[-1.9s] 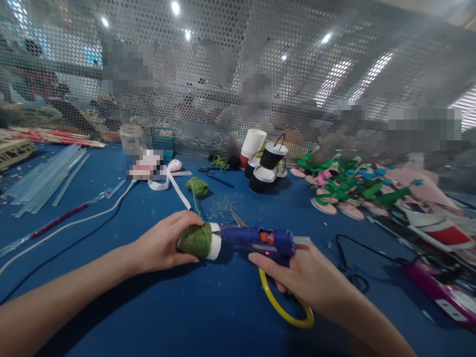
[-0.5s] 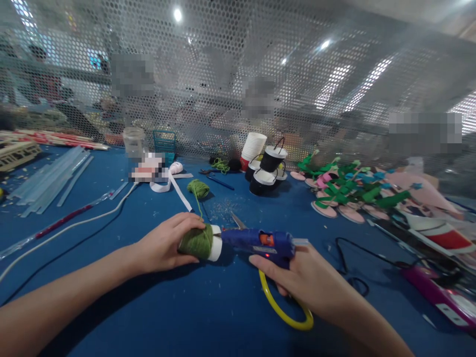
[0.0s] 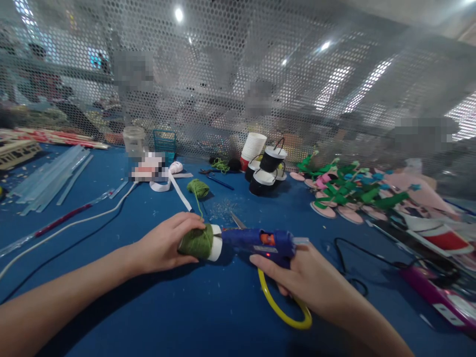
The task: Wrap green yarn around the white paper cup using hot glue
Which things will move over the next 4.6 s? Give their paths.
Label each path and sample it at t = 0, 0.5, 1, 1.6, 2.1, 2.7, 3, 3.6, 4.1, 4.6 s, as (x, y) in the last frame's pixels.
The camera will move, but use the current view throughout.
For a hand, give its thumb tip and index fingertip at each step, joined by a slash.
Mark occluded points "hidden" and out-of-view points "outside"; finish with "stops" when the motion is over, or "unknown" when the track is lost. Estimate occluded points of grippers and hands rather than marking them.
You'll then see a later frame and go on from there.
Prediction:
white paper cup wrapped in green yarn: (201, 243) (203, 244) (199, 238) (204, 243) (202, 239) (200, 236) (202, 243) (203, 239) (208, 249) (212, 254)
blue hot glue gun: (260, 243) (258, 237) (260, 247) (264, 239) (264, 226) (252, 206) (260, 211) stops
left hand: (196, 256)/(205, 229) (198, 258)/(208, 234) (199, 254)/(201, 222) (200, 259)/(208, 232) (199, 255)/(206, 228) (198, 252)/(201, 223) (202, 257)/(206, 228) (203, 255)/(203, 221) (207, 270)/(209, 232) (209, 274)/(214, 240)
right hand: (251, 253)/(256, 267) (249, 246)/(248, 257) (250, 258)/(266, 279) (252, 249)/(255, 261) (252, 239)/(259, 248) (255, 205)/(258, 215) (215, 225)/(218, 223) (216, 225)/(221, 230) (221, 222)/(221, 218) (222, 225)/(222, 221)

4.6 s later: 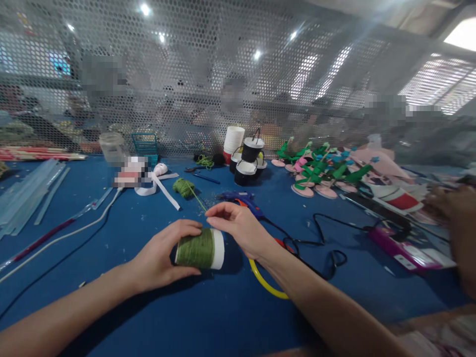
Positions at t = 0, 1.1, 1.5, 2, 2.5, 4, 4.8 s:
white paper cup wrapped in green yarn: (201, 249) (193, 232) (189, 230) (192, 236) (192, 236) (187, 236) (192, 245)
left hand: (200, 269)/(202, 236) (198, 251)/(189, 219) (195, 241)/(189, 217) (196, 253)/(193, 218) (196, 252)/(197, 215) (189, 253)/(189, 217) (191, 266)/(195, 224)
right hand: (208, 220)/(208, 216) (211, 211)/(211, 228) (203, 230)/(204, 236) (199, 236)/(198, 235) (198, 238)/(200, 227) (214, 209)/(219, 226) (173, 189)/(175, 186)

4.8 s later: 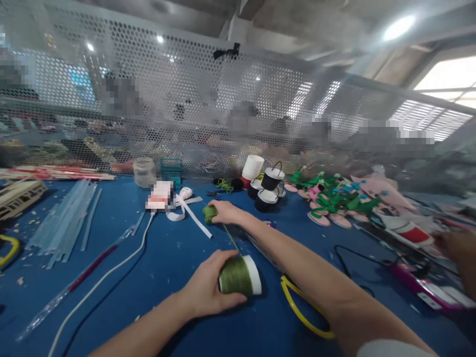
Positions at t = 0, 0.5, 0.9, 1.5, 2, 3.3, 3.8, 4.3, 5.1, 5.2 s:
white paper cup wrapped in green yarn: (239, 276) (241, 279) (235, 263) (230, 255) (245, 305) (247, 289) (246, 287) (252, 308) (243, 292) (238, 283)
small ball of green yarn: (210, 212) (223, 198) (221, 192) (218, 183) stops
left hand: (243, 298)/(239, 253) (243, 303)/(243, 257) (238, 280)/(235, 244) (236, 268)/(226, 236) (253, 335)/(241, 269) (259, 312)/(242, 259) (256, 305)/(241, 256) (262, 334)/(252, 270) (249, 315)/(245, 271) (244, 304)/(241, 265)
right hand: (205, 212)/(204, 208) (217, 195)/(216, 195) unknown

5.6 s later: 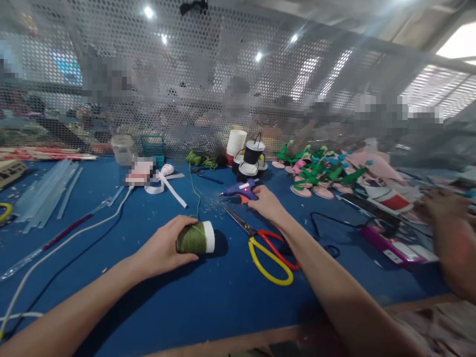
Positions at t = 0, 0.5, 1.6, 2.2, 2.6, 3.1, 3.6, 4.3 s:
blue hot glue gun: (244, 189) (227, 213) (232, 227) (231, 223) (232, 222) (232, 217) (229, 217) (234, 232)
right hand: (245, 202)/(247, 192) (231, 228)/(227, 224) (238, 241)/(243, 246) (237, 238)/(249, 250) (238, 240)/(253, 252) (238, 236)/(257, 250) (238, 235)/(256, 248) (240, 246)/(250, 257)

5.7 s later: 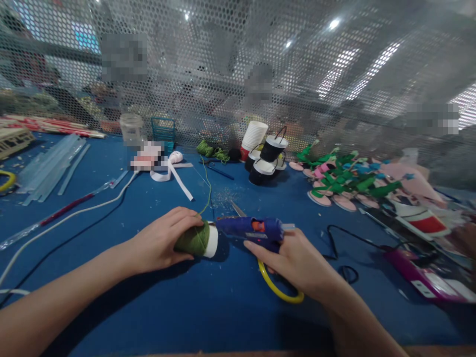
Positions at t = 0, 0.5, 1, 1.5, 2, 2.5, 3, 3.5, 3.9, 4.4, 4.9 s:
white paper cup wrapped in green yarn: (198, 239) (198, 239) (193, 232) (195, 234) (196, 236) (195, 234) (192, 228) (190, 223) (192, 228) (196, 236) (199, 232)
blue hot glue gun: (253, 230) (253, 231) (253, 245) (253, 241) (253, 228) (254, 232) (257, 224) (255, 189) (266, 201) stops
left hand: (193, 252)/(205, 227) (193, 252)/(205, 228) (193, 248)/(198, 218) (191, 249)/(200, 221) (191, 251)/(203, 225) (190, 248)/(201, 223) (192, 245)/(196, 216) (187, 235)/(194, 213) (190, 241)/(201, 219) (191, 246)/(213, 210) (197, 249)/(200, 206)
right hand: (248, 239)/(268, 260) (249, 241)/(264, 260) (249, 254)/(258, 266) (251, 250)/(257, 264) (247, 238)/(264, 257) (247, 242)/(267, 261) (245, 239)/(256, 245) (252, 189)/(253, 190) (192, 232)/(199, 214) (198, 220)/(202, 217) (218, 206)/(224, 209)

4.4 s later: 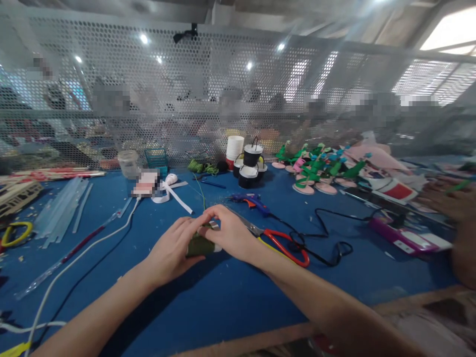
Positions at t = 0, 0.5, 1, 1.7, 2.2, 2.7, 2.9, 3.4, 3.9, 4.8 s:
white paper cup wrapped in green yarn: (202, 242) (204, 238) (209, 247) (211, 247) (210, 246) (211, 245) (212, 244) (205, 232) (204, 240) (207, 251)
left hand: (200, 253)/(210, 216) (206, 254)/(200, 216) (213, 264)/(210, 233) (214, 264)/(211, 232) (211, 262)/(213, 234) (210, 257)/(214, 234) (208, 255)/(214, 237) (205, 252)/(202, 223) (209, 254)/(205, 226) (209, 258)/(210, 236)
right hand: (201, 228)/(204, 224) (214, 211)/(219, 214) (214, 216)/(215, 213) (213, 219)/(214, 216) (211, 220)/(211, 217) (211, 220)/(212, 217) (210, 219)/(211, 214) (212, 218)/(217, 228) (209, 227)/(215, 235) (202, 192)/(197, 209)

